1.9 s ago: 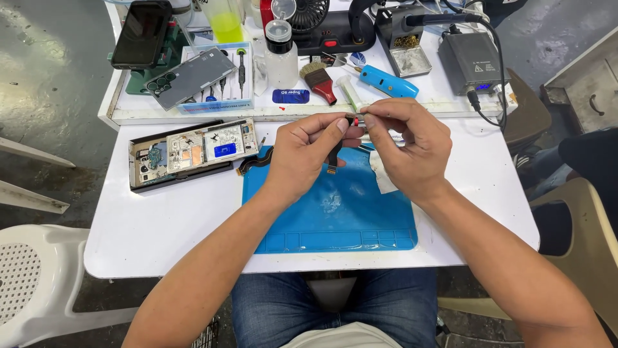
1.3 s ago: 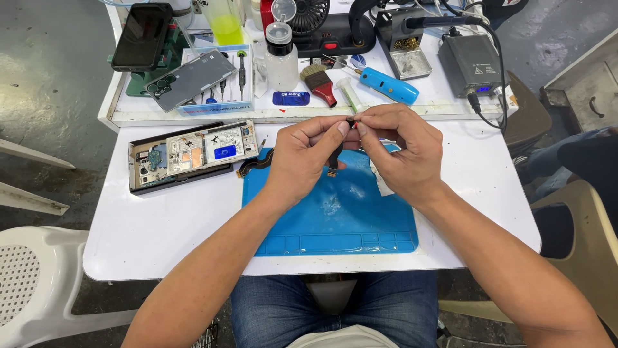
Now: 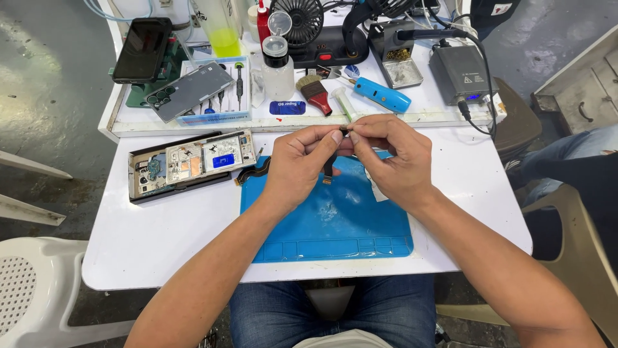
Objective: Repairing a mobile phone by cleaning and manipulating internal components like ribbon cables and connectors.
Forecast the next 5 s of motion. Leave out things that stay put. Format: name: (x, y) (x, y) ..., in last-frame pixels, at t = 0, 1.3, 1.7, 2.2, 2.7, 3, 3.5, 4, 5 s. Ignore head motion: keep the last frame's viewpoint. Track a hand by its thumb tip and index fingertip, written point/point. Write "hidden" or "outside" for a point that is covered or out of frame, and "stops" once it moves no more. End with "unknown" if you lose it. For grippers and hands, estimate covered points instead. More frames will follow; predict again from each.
right hand: (352, 135)/(355, 128) (359, 134)/(360, 128) (360, 134)/(361, 127) (360, 133)/(361, 128) (361, 134)/(361, 123) (366, 132)/(368, 115) (366, 132)/(366, 121) (365, 133)/(368, 116) (362, 132)/(360, 114)

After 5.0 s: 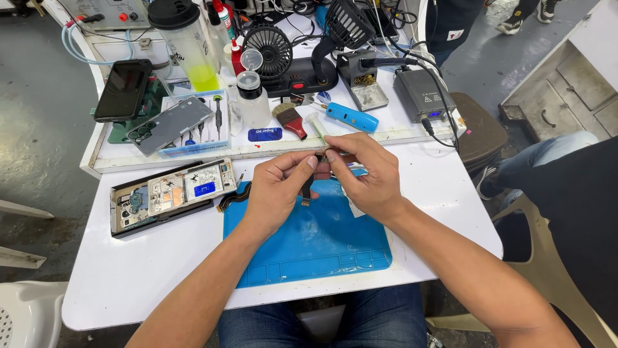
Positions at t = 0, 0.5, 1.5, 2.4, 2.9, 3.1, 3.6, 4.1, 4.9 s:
right hand: (330, 153)/(326, 137) (330, 153)/(327, 143) (328, 155)/(328, 150) (587, 66)/(594, 65) (330, 147)/(332, 142) (325, 154)/(325, 148) stops

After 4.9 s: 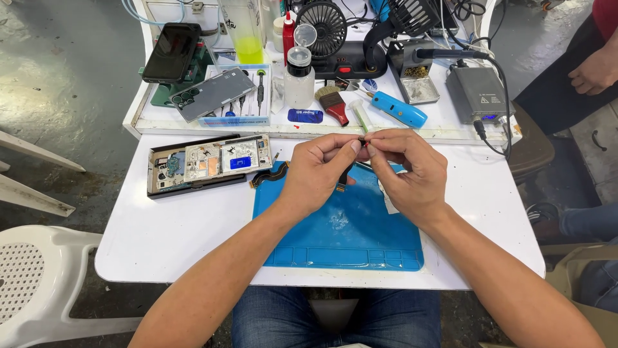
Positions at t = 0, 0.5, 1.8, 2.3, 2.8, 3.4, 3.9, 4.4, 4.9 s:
short black ribbon cable: (345, 170) (345, 171) (346, 171) (342, 150) (353, 151) (344, 146) (332, 178) (338, 182) (336, 181)
left hand: (359, 146)/(366, 138) (360, 147)/(368, 139) (360, 147)/(368, 139) (357, 152)/(366, 146) (358, 157)/(368, 152) (354, 148)/(357, 144) (340, 182)/(347, 182) (333, 183)/(337, 187) (332, 186)/(337, 186)
right hand: (369, 148)/(373, 143) (369, 149)/(371, 142) (370, 149)/(372, 144) (379, 141)/(377, 129) (378, 144)/(377, 132) (382, 137)/(380, 130) (372, 169)/(367, 163) (351, 182)/(349, 178) (351, 184)/(347, 181)

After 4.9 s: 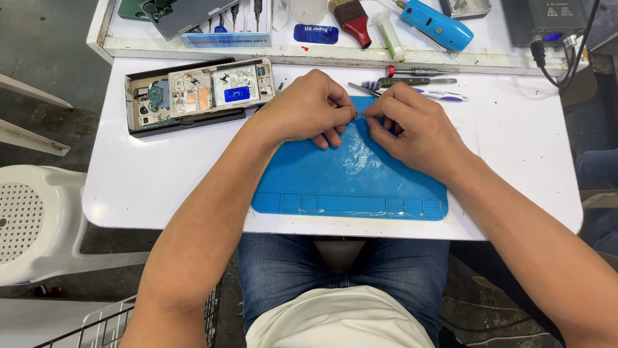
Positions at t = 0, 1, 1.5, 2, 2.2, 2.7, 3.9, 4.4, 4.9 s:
right hand: (371, 119)/(367, 115) (367, 120)/(369, 118) (368, 119)/(369, 118) (369, 117)/(366, 113) (369, 117)/(364, 113) (366, 119)/(365, 117) (366, 120)/(364, 119) (367, 121)/(365, 120) (408, 77)/(406, 71)

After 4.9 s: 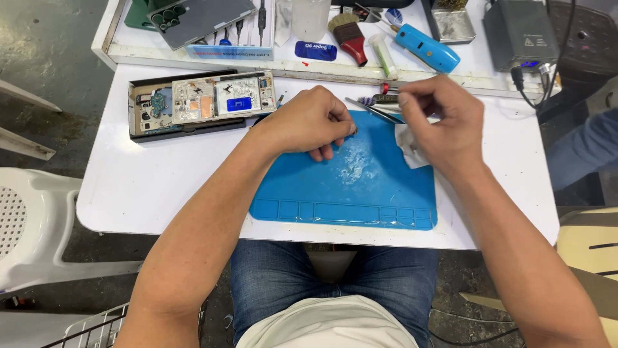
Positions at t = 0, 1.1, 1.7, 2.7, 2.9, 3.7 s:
short black ribbon cable: (353, 131) (355, 93) (371, 86) (318, 53) (311, 53) (313, 35)
white cleaning cloth: (410, 147) (418, 150) (418, 140) outside outside outside
small metal bracket: (392, 92) (374, 131) stops
left hand: (348, 131)/(351, 137) (366, 76)/(366, 83) (374, 92)/(372, 93) (320, 41)/(330, 45) (311, 37)/(323, 34) (309, 36)/(322, 32)
right hand: (403, 95)/(401, 89) (419, 133)/(425, 131) (432, 129)/(437, 128) outside outside outside

